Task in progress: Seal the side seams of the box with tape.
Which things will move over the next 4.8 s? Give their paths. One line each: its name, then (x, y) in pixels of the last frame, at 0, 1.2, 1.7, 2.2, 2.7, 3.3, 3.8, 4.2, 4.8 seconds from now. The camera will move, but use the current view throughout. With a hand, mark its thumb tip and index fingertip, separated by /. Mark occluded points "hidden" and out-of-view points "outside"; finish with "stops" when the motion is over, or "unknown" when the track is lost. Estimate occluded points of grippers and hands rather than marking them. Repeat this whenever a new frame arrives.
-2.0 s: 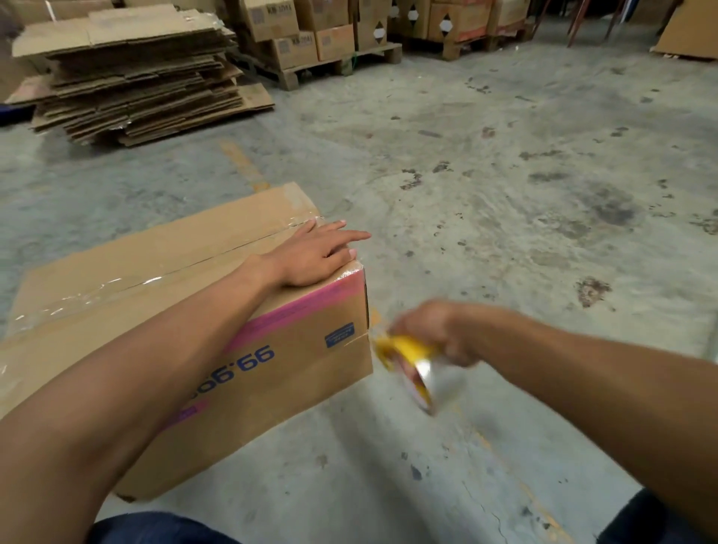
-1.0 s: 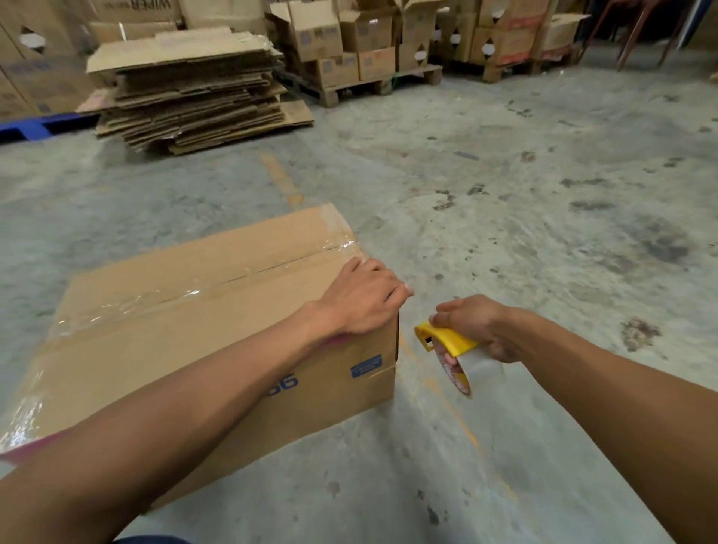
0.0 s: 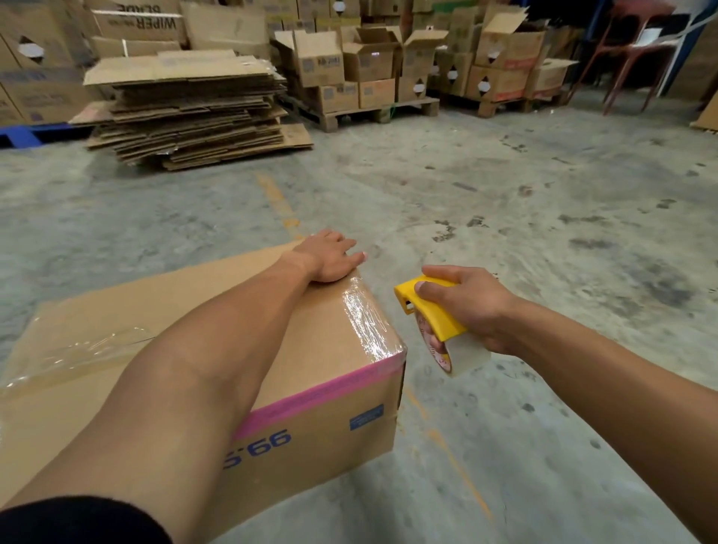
cardboard box with pink stripe: (219, 376) (338, 348) (429, 338) (429, 330) stops
yellow tape dispenser: (439, 320) (268, 293) (389, 271) (415, 290) (422, 296) (388, 318) (376, 338) (349, 326) (344, 325)
left hand: (364, 254)/(352, 239) (221, 334)/(197, 307) (375, 317)/(344, 286) (314, 243)/(333, 278) (351, 276)/(359, 289) (317, 299)/(323, 296) (285, 240)/(282, 244) (286, 250)/(284, 253) (285, 259)/(289, 265)
right hand: (417, 287)/(422, 267) (237, 272)/(239, 236) (365, 246)/(362, 219) (418, 238)/(382, 224) (437, 235)/(381, 226) (364, 277)/(341, 259) (340, 289)/(335, 262) (312, 284)/(313, 263) (310, 287)/(311, 267)

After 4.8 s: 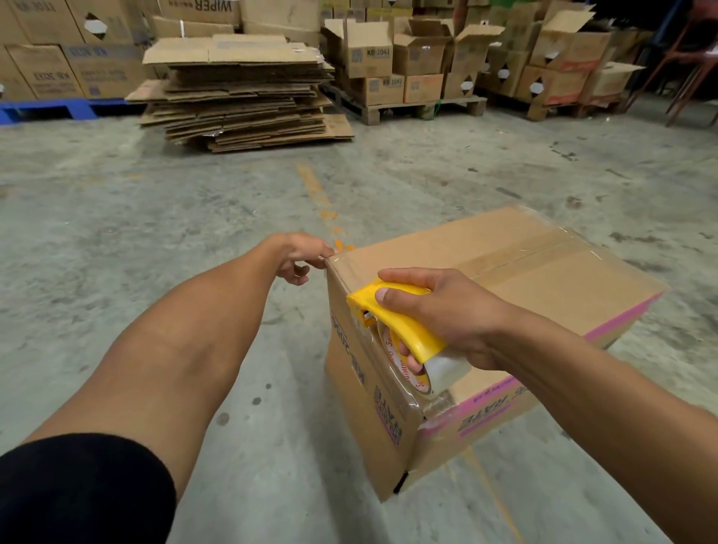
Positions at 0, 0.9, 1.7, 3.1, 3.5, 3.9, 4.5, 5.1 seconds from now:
yellow tape dispenser: (406, 333) (411, 342) (467, 425) outside (526, 540) outside outside outside
left hand: (334, 254)/(337, 261) (380, 271)/(384, 250) (389, 274)/(387, 248) (429, 333)/(454, 308) (432, 339)/(457, 310) (483, 417)/(496, 347) (432, 354)/(404, 300) (422, 335)/(367, 307)
right hand: (376, 291)/(374, 269) (379, 290)/(375, 289) (440, 370)/(432, 339) (509, 460)/(488, 411) (494, 463)/(474, 444) (500, 510)/outside (468, 516)/(466, 513) outside/(398, 542)

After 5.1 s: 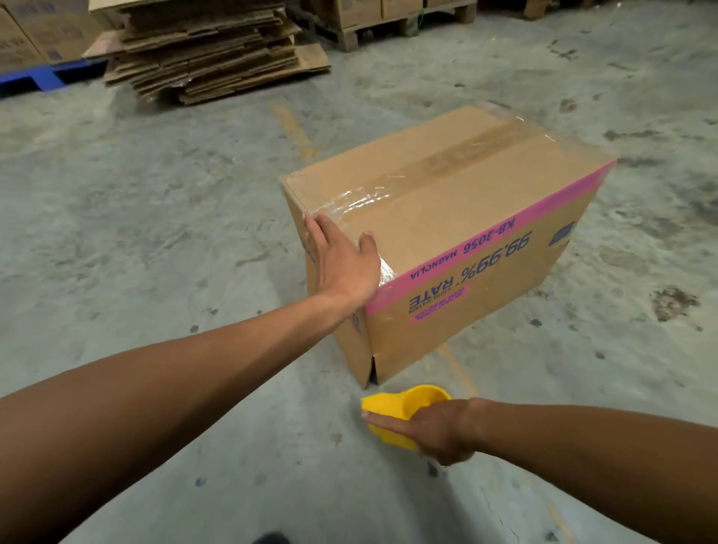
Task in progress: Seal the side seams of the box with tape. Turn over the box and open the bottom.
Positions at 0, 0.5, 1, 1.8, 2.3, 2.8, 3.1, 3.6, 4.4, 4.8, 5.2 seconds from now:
cardboard box with pink stripe: (438, 230) (438, 230) (446, 235) (367, 254) (306, 281) (304, 281) (256, 195) (272, 261) (275, 259) (231, 203) (252, 265)
yellow tape dispenser: (406, 413) (395, 433) (395, 420) stops
left hand: (365, 229)/(316, 212) (366, 234)/(314, 217) (362, 232)/(320, 217) (239, 232)/(229, 231) (149, 237)/(139, 235) (152, 235)/(135, 225) (97, 202)/(6, 165) (120, 288)/(127, 310) (148, 254)/(145, 256) (114, 283)/(75, 261) (183, 359)/(131, 338)
right hand: (438, 454)/(364, 408) (408, 456)/(373, 428) (445, 162)/(432, 158) (437, 166)/(450, 148) (389, 168)/(405, 159) (384, 172)/(386, 170) (372, 139)/(384, 101) (405, 205)/(393, 218) (363, 191)/(370, 186) (362, 207)/(374, 166) (359, 276)/(380, 224)

